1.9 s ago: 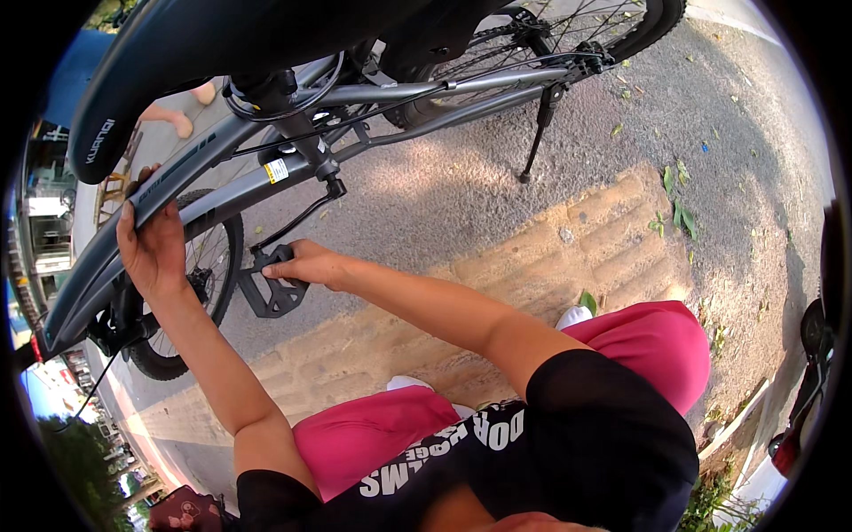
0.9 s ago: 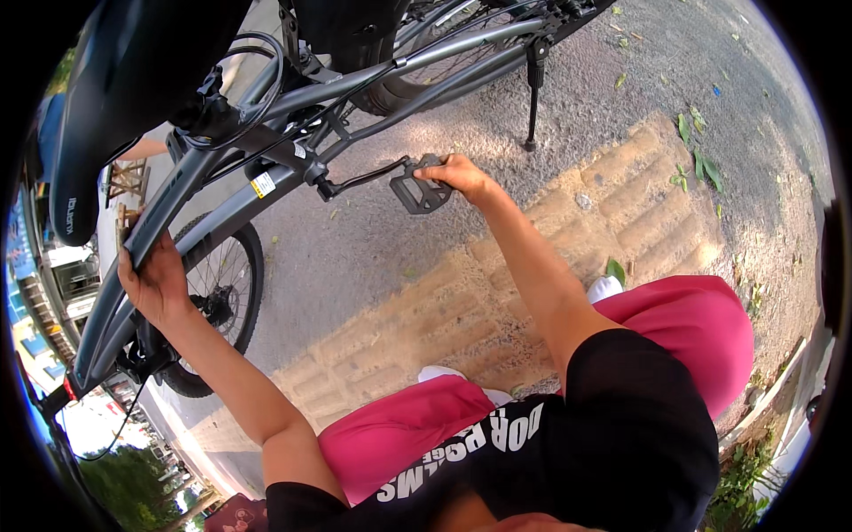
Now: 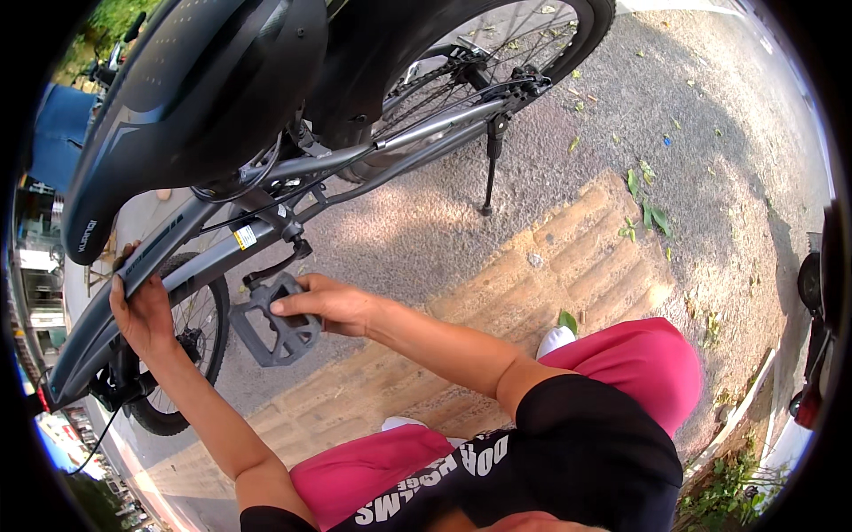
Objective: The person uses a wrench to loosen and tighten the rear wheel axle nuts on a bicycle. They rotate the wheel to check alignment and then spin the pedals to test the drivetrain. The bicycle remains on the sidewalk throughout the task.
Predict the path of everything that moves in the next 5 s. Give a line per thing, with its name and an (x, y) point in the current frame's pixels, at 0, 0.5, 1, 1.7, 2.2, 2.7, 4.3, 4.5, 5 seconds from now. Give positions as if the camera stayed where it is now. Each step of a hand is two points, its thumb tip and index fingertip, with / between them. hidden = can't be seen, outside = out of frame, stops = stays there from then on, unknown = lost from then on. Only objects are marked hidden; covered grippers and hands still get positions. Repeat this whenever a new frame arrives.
right hand: (277, 307)/(273, 306) (249, 336)/(248, 330) (249, 335)/(252, 332) (248, 335)/(249, 330) (250, 333)/(253, 330) (249, 334)/(251, 331) (279, 303)/(281, 301) (358, 245)/(352, 245) (343, 279)/(346, 272)

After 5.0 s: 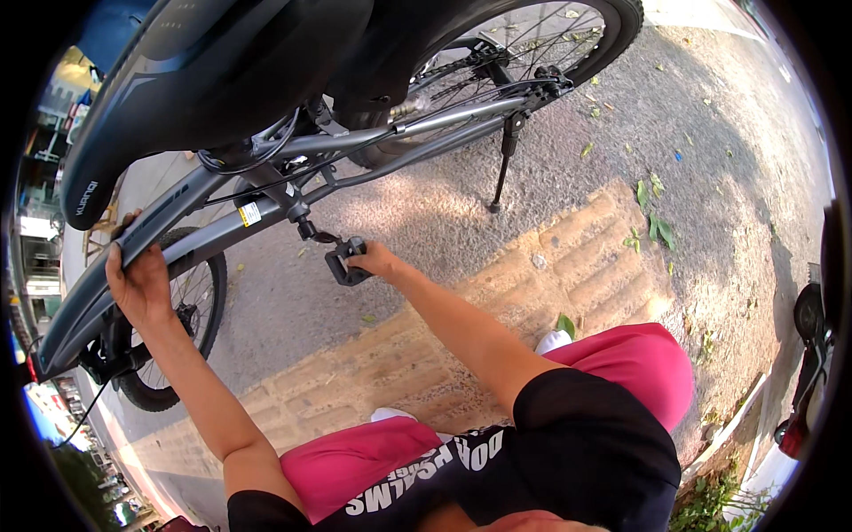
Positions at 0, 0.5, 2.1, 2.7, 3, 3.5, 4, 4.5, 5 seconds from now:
gray mountain bicycle: (270, 178) (265, 180) (320, 214) (264, 210) (284, 217) (285, 226) (249, 263) (229, 267) (225, 257)
left hand: (113, 248)/(121, 220) (114, 249)/(121, 224) (135, 254)/(138, 233) (150, 279)/(154, 272) (153, 290)/(165, 286) (146, 292)/(160, 289) (125, 299)/(140, 303) (107, 279)/(123, 288) (122, 279)/(138, 287)
right hand: (345, 263)/(349, 257) (300, 295)/(286, 285) (365, 268)/(372, 256) (301, 382)/(299, 345) (569, 384)/(569, 367) (732, 325)/(725, 325) (587, 273)/(571, 279) (578, 297)/(563, 302) (571, 319)/(558, 323)

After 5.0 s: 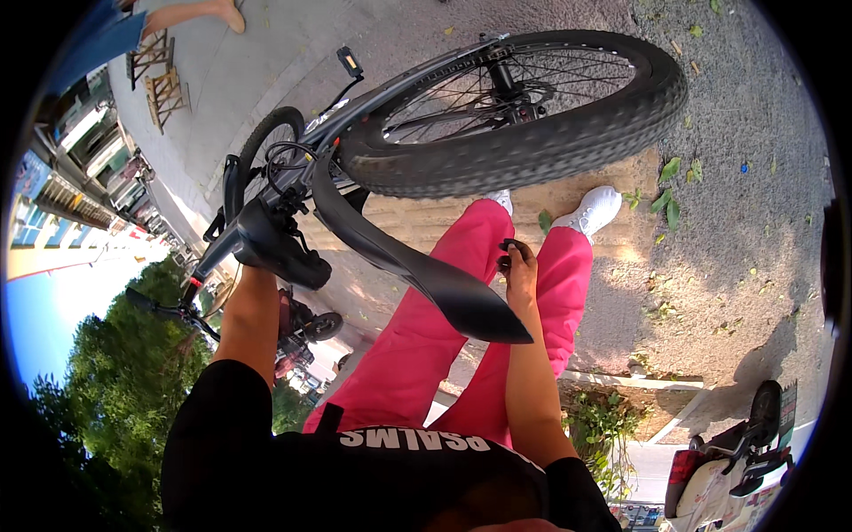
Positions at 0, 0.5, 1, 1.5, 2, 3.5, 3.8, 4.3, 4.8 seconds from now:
gray mountain bicycle: (304, 160) (323, 167) (311, 158) (294, 159) (292, 167) (278, 175) (286, 164) (300, 159) (321, 172)
left hand: (241, 206)/(253, 204) (256, 215)/(267, 213) (249, 212)/(264, 209) (233, 192)/(250, 191) (234, 186)/(252, 185) (234, 190)/(254, 188) (236, 182)/(256, 178) (278, 175)/(299, 175) (252, 179)/(274, 178)
right hand: (512, 245)/(506, 241) (533, 245)/(528, 239) (508, 234)/(504, 229) (490, 215)/(484, 210) (511, 185)/(517, 166) (525, 190)/(517, 184) (515, 201)/(507, 195) (424, 327)/(468, 247) (392, 306)/(420, 272)

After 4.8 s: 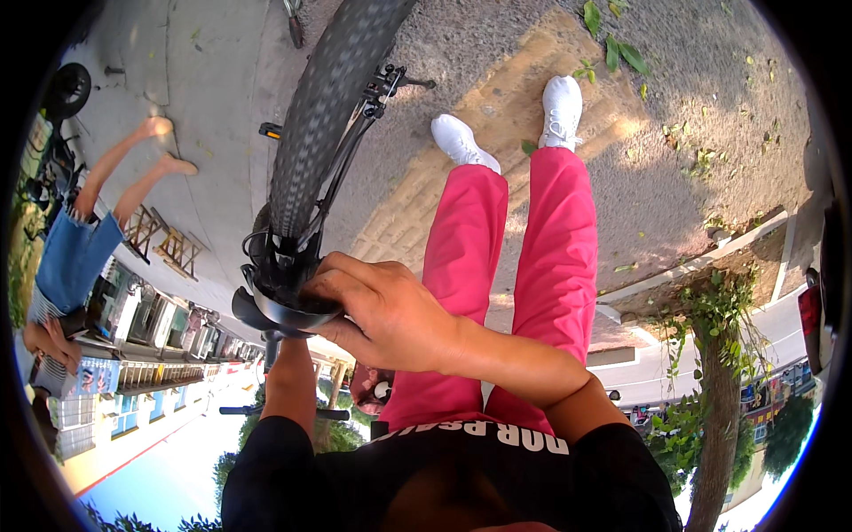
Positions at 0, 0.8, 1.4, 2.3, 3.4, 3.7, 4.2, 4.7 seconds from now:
gray mountain bicycle: (288, 246) (292, 230) (298, 238) (293, 234) (288, 245) (283, 241) (298, 217) (306, 216)
left hand: (264, 277)/(281, 267) (255, 289)/(273, 279) (259, 264)/(277, 253) (266, 287)/(283, 272) (287, 279)/(301, 267) (280, 279)/(298, 265) (286, 287)/(303, 268) (293, 289)/(308, 274)
right hand: (321, 327)/(317, 292) (394, 87)/(398, 88) (398, 96)/(401, 97) (438, 115)/(436, 113) (315, 260)/(319, 259) (320, 265)/(320, 257) (316, 285)/(317, 284) (318, 294)/(321, 293)

